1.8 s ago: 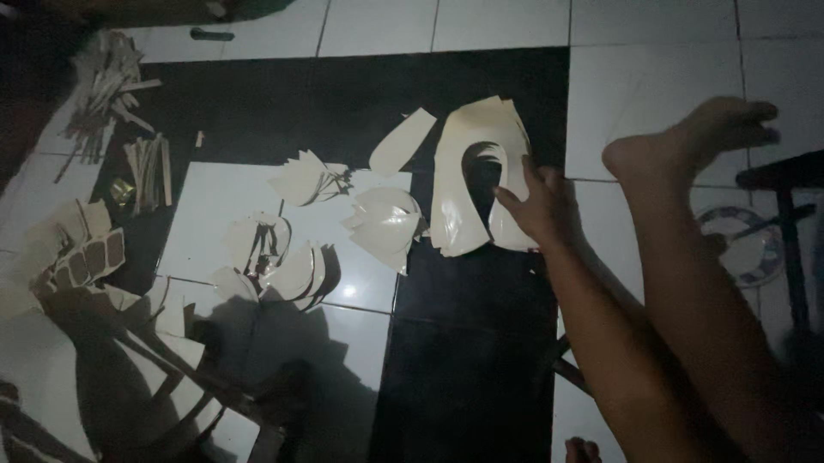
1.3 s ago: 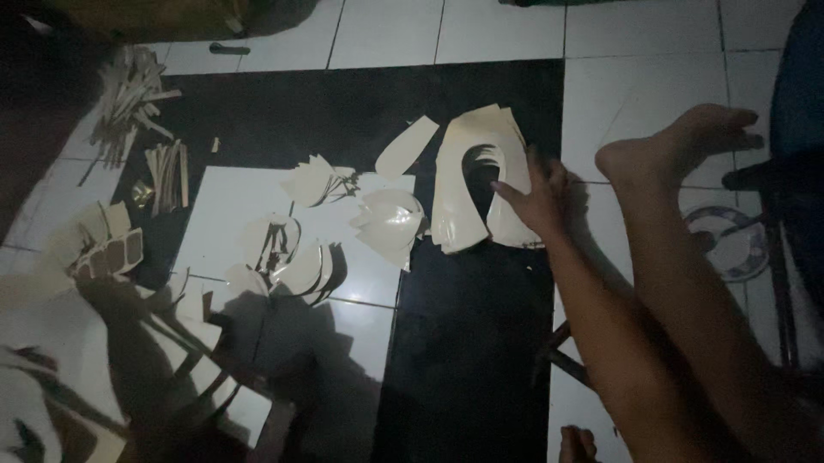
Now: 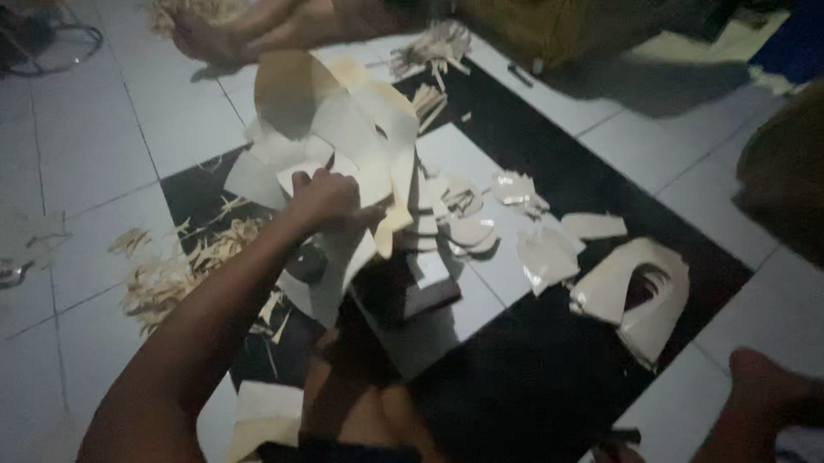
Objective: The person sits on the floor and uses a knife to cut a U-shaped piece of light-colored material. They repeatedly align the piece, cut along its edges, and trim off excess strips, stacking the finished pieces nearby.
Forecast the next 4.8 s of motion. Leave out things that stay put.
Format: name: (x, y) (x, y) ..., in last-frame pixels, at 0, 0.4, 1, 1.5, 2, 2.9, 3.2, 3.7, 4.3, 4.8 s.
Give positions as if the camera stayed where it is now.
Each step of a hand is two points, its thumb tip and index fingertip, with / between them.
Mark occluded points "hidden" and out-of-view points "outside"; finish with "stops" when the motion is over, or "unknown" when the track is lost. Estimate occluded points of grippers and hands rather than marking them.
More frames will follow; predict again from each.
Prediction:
cream U-shaped piece: hidden (355, 152) (406, 247) (508, 352) (563, 376) (529, 346) (555, 343) (522, 345) (519, 340) (521, 335)
bunch of cream and yellow sheets: (332, 154) (353, 135) (349, 131) (317, 135) (359, 174) (359, 174) (359, 174) hidden hidden hidden
left hand: (381, 214)/(347, 206) (286, 73)/(283, 75) (377, 103)/(347, 98) (441, 182)/(430, 146) (530, 419)/(546, 406) (499, 355)/(516, 369) (494, 353)/(509, 346) (502, 391)/(505, 378) (555, 409)/(563, 395) (537, 400)/(552, 397)
right hand: (588, 423)/(596, 415) (572, 410)/(587, 394) (460, 291)/(459, 266) (600, 404)/(591, 397) (614, 419)/(600, 406) (652, 457)/(647, 448) (622, 447)/(620, 444) (581, 415)/(580, 404) (581, 413)/(576, 407) (601, 426)/(583, 404)

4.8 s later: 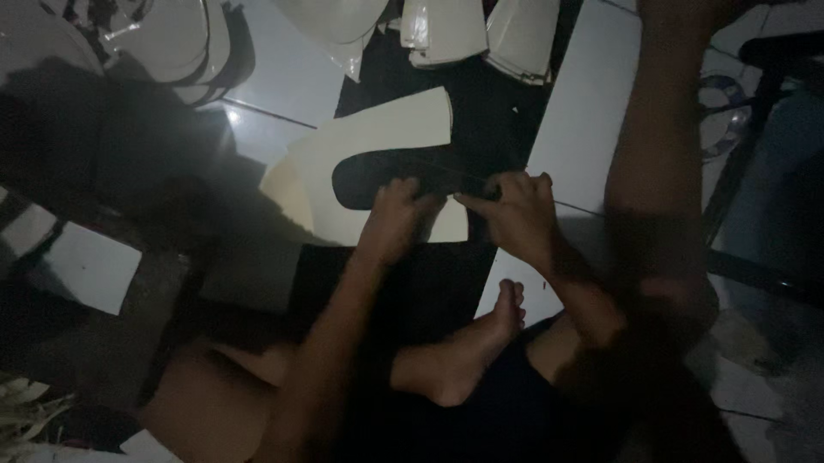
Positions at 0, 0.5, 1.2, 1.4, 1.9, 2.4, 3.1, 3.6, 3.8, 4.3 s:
cream U-shaped piece: (360, 154) (377, 161) (372, 163) (373, 161) stops
dark hammer: (531, 204) (524, 203) (519, 154) (519, 161) (526, 155) (508, 167) (503, 168) (495, 180) stops
left hand: (418, 219)/(432, 204) (458, 177)/(465, 157) (465, 184)/(473, 163) (463, 188)/(472, 163) (461, 174)/(464, 158) (461, 180)/(459, 176) (449, 195)/(449, 181) (446, 198)/(452, 185) (449, 198)/(448, 185) (441, 205)/(448, 187)
right hand: (492, 211)/(467, 198) (521, 232)/(535, 216) (510, 171)/(518, 168) (507, 172)/(519, 165) (505, 163)/(511, 159) (493, 180)/(496, 165) (491, 185)/(495, 175) (486, 197)/(487, 185) (481, 194)/(488, 183) (481, 191)/(490, 188)

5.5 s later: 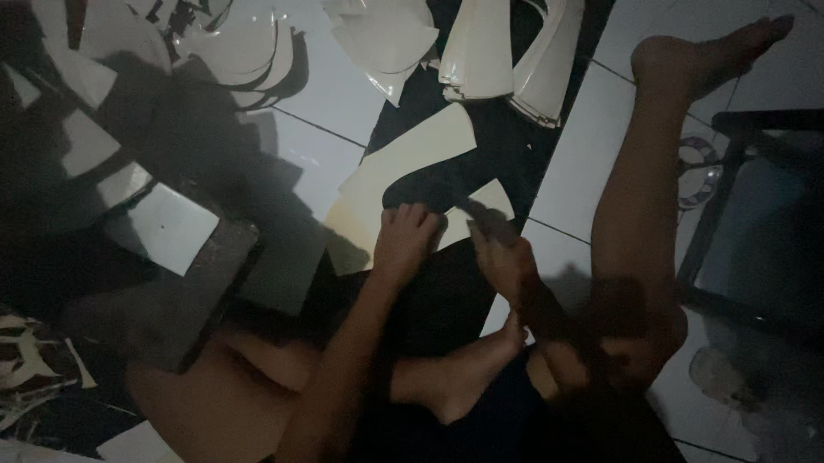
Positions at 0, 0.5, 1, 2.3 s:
cream U-shaped piece: (384, 183) (386, 178) (392, 181) (398, 174)
left hand: (431, 238)/(435, 224) (435, 227)/(431, 219) (454, 221)/(456, 209) (441, 230)/(441, 218)
right hand: (468, 230)/(468, 213) (469, 234)/(471, 227) (477, 218)/(479, 200) (474, 232)/(481, 225)

